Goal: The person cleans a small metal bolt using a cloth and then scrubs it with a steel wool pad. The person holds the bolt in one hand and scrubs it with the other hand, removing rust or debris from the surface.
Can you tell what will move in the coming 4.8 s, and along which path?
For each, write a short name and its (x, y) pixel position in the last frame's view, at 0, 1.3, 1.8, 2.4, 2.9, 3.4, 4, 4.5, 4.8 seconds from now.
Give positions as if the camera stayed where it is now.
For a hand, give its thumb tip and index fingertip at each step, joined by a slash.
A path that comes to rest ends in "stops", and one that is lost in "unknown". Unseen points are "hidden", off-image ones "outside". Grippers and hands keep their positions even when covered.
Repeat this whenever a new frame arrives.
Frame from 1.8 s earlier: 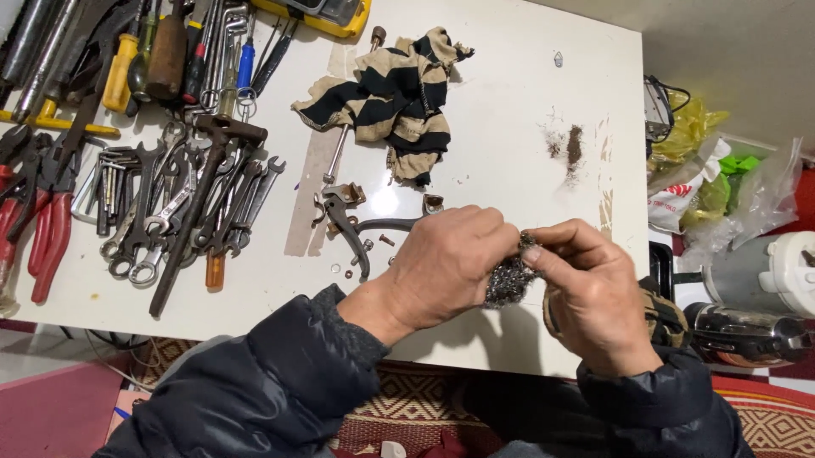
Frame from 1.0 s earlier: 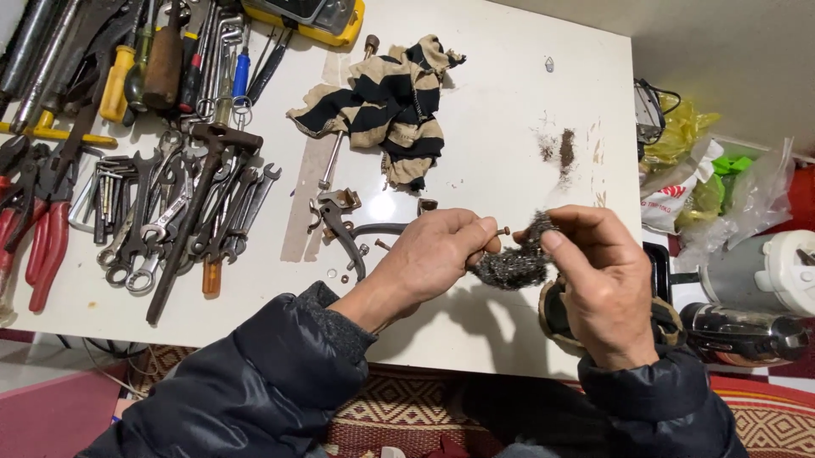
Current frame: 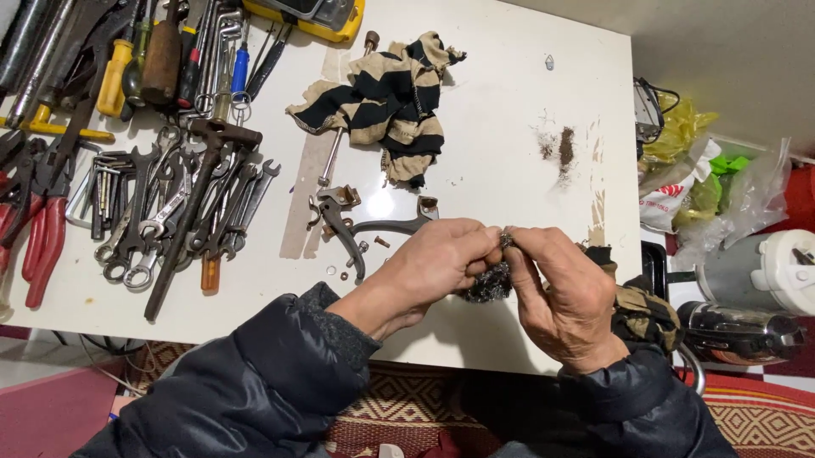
steel wool pad: (490, 277) (507, 270) (499, 258) (501, 267) (503, 282) (497, 278) (511, 259) (510, 220) (495, 204)
small rusty bolt: hidden hidden hidden hidden hidden hidden (500, 219) (490, 185) (491, 188)
left hand: (496, 237)/(498, 262) (493, 224)/(498, 246) (490, 224)/(493, 237) (492, 232)/(494, 237) (483, 236)/(494, 246) (485, 227)/(489, 251) (485, 216)/(491, 217) (482, 187)/(490, 191) (478, 187)/(487, 187)
right hand: (509, 246)/(500, 238) (521, 236)/(517, 218) (520, 236)/(510, 214) (514, 239)/(512, 221) (517, 238)/(506, 235) (515, 241)/(506, 236) (525, 216)/(522, 201) (537, 191)/(532, 166) (487, 227)/(506, 158)

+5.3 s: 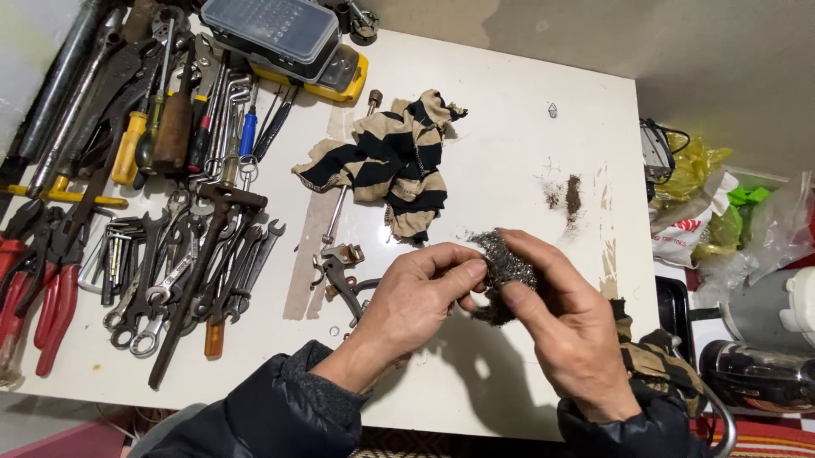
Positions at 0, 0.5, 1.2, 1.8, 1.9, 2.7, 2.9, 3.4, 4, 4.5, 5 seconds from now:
steel wool pad: (503, 274) (517, 306) (525, 284) (507, 299) (505, 302) (510, 333) (524, 297) (507, 321) (498, 317) (513, 301) (515, 319)
small rusty bolt: (494, 266) (495, 273) (493, 278) (493, 284) (493, 285) (492, 293) (485, 287) hidden hidden (490, 290) hidden
left hand: (481, 266)/(495, 271) (488, 283)/(490, 281) (483, 276)/(487, 291) (487, 286)/(492, 286) (488, 289)/(497, 293) (480, 294)/(487, 293) (476, 272)/(473, 305) (483, 295)/(488, 306) (480, 288)/(483, 315) (479, 279)/(477, 310) (492, 301)/(488, 312)
right hand: (509, 290)/(507, 238) (514, 294)/(507, 268) (530, 287)/(538, 257) (519, 294)/(513, 267) (516, 298)/(510, 277) (511, 308)/(501, 291) (541, 286)/(528, 259) (512, 310)/(511, 286) (507, 313)/(511, 291) (528, 308)/(526, 266) (517, 310)/(516, 288)

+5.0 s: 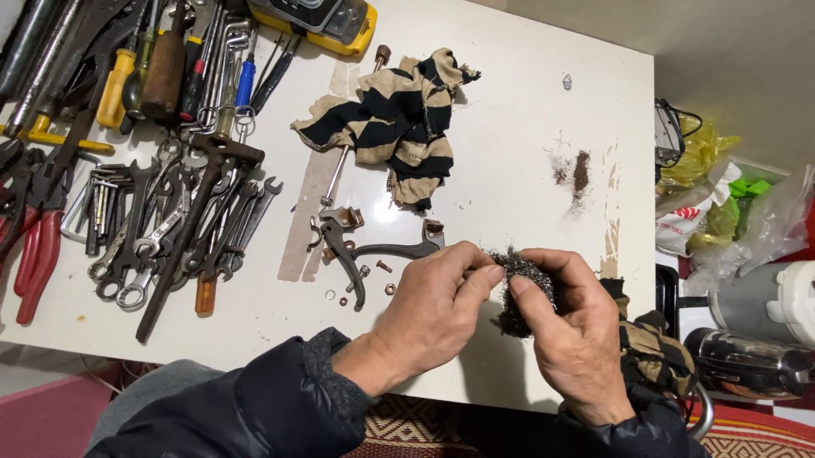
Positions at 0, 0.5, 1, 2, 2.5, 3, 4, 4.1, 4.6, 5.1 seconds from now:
steel wool pad: (518, 290) (517, 292) (519, 270) (529, 291) (525, 269) (531, 301) (526, 301) (526, 301) (518, 292) (518, 274)
small rusty bolt: hidden hidden hidden hidden (493, 253) (498, 261) (508, 279) hidden hidden hidden
left hand: (498, 269)/(491, 282) (490, 267)/(484, 290) (489, 250)/(486, 283) (489, 262)/(484, 268) (481, 243)/(487, 276) (496, 268)/(488, 282) (501, 283)/(494, 290) (502, 283)/(490, 293) (496, 274)/(490, 288) (492, 260)/(484, 297)
right hand: (521, 281)/(520, 260) (511, 283)/(513, 262) (516, 285)/(519, 245) (520, 279)/(517, 266) (528, 283)/(531, 238) (526, 274)/(532, 258) (525, 285)/(525, 263) (523, 287)/(525, 265) (524, 278)/(527, 254) (522, 295)/(526, 250)

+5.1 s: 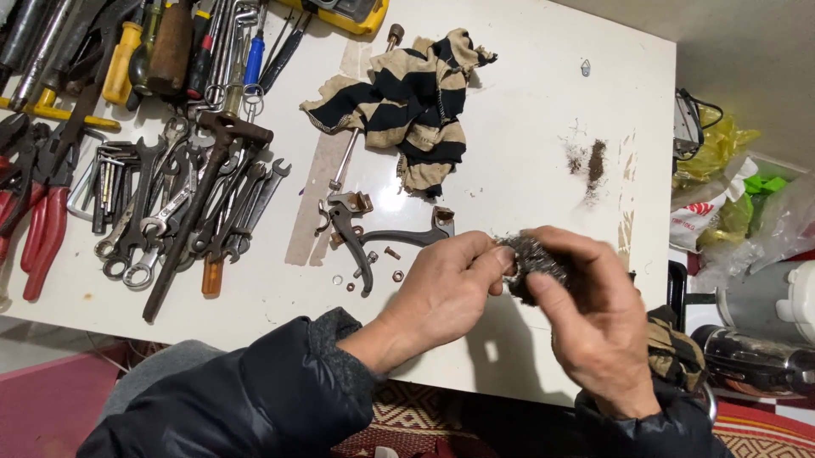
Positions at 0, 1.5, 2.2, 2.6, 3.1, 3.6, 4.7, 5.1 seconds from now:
steel wool pad: (532, 263) (539, 284) (541, 276) (541, 285) (539, 280) (542, 279) (543, 280) (535, 276)
left hand: (505, 248)/(495, 286) (517, 263)/(516, 280) (505, 251)/(509, 275) (511, 259)/(513, 285) (515, 256)/(519, 278) (517, 258)/(515, 294) (525, 274)/(519, 290) (516, 269)/(503, 296)
right hand: (536, 285)/(542, 240) (549, 265)/(548, 243) (562, 263)/(561, 237) (555, 257)/(552, 237) (554, 260)/(554, 237) (556, 266)/(556, 240) (555, 268)/(560, 241) (538, 281)/(543, 247)

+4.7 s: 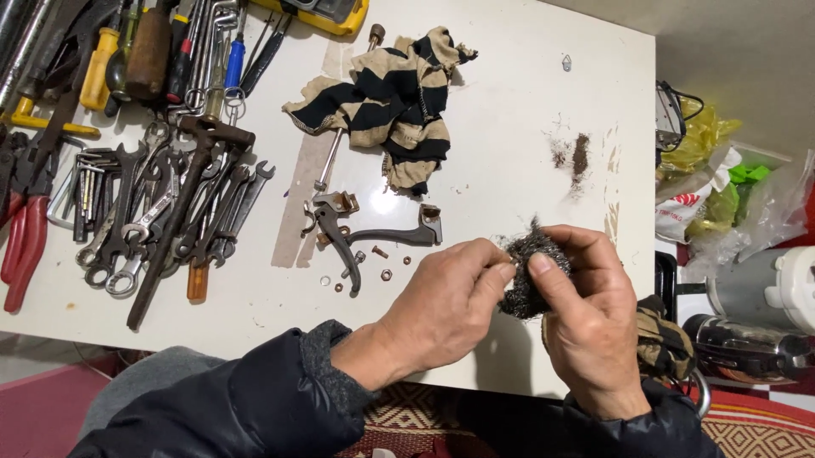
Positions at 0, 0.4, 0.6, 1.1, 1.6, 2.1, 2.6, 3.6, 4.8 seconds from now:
steel wool pad: (528, 272) (520, 268) (536, 279) (532, 280) (534, 288) (531, 286) (539, 286) (529, 273) (525, 266)
left hand: (510, 266)/(505, 284) (501, 262)/(489, 290) (509, 269)/(500, 286) (509, 270)/(501, 292) (507, 279)/(495, 291) (505, 274)/(495, 293) (510, 278)/(502, 293) (500, 260)/(495, 285) (505, 265)/(499, 285)
right hand: (539, 261)/(544, 233) (523, 273)/(527, 239) (548, 251)/(548, 231) (543, 254)/(545, 233) (537, 259)/(538, 243) (538, 256)/(537, 240) (538, 266)/(542, 239) (535, 273)/(541, 237) (533, 278)/(536, 229)

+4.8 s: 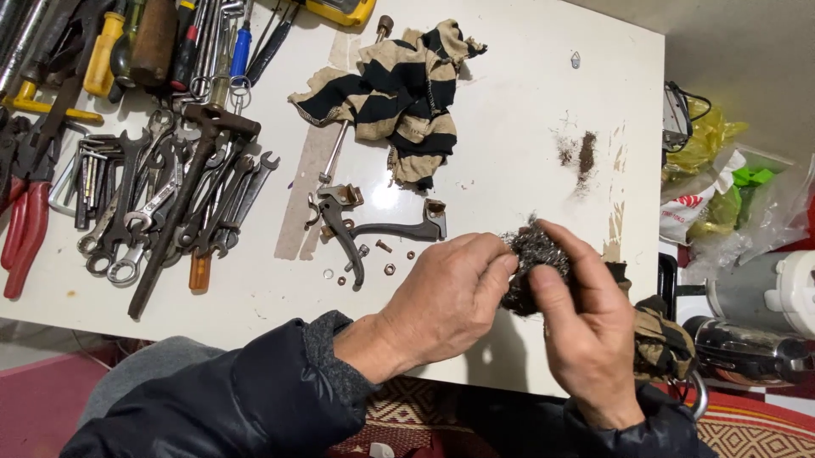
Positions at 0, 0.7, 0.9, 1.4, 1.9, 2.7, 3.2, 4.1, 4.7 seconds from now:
steel wool pad: (531, 262) (544, 280) (545, 267) (542, 274) (529, 266) (545, 270) (534, 267) (561, 263) (515, 266)
small rusty bolt: hidden hidden (524, 261) hidden hidden (514, 260) (512, 252) (505, 266) (508, 258)
left hand: (511, 260)/(504, 281) (514, 274)/(500, 291) (513, 264)/(507, 280) (516, 262)/(513, 278) (509, 261)/(498, 278) (507, 262)/(506, 272) (504, 253)/(513, 269) (499, 267)/(488, 269) (488, 260)/(481, 286)
right hand: (539, 275)/(542, 225) (539, 266)/(537, 241) (563, 252)/(562, 223) (560, 251)/(559, 226) (538, 275)/(537, 241) (548, 270)/(550, 246) (534, 266)/(536, 248) (559, 256)/(573, 234) (515, 281)/(518, 237)

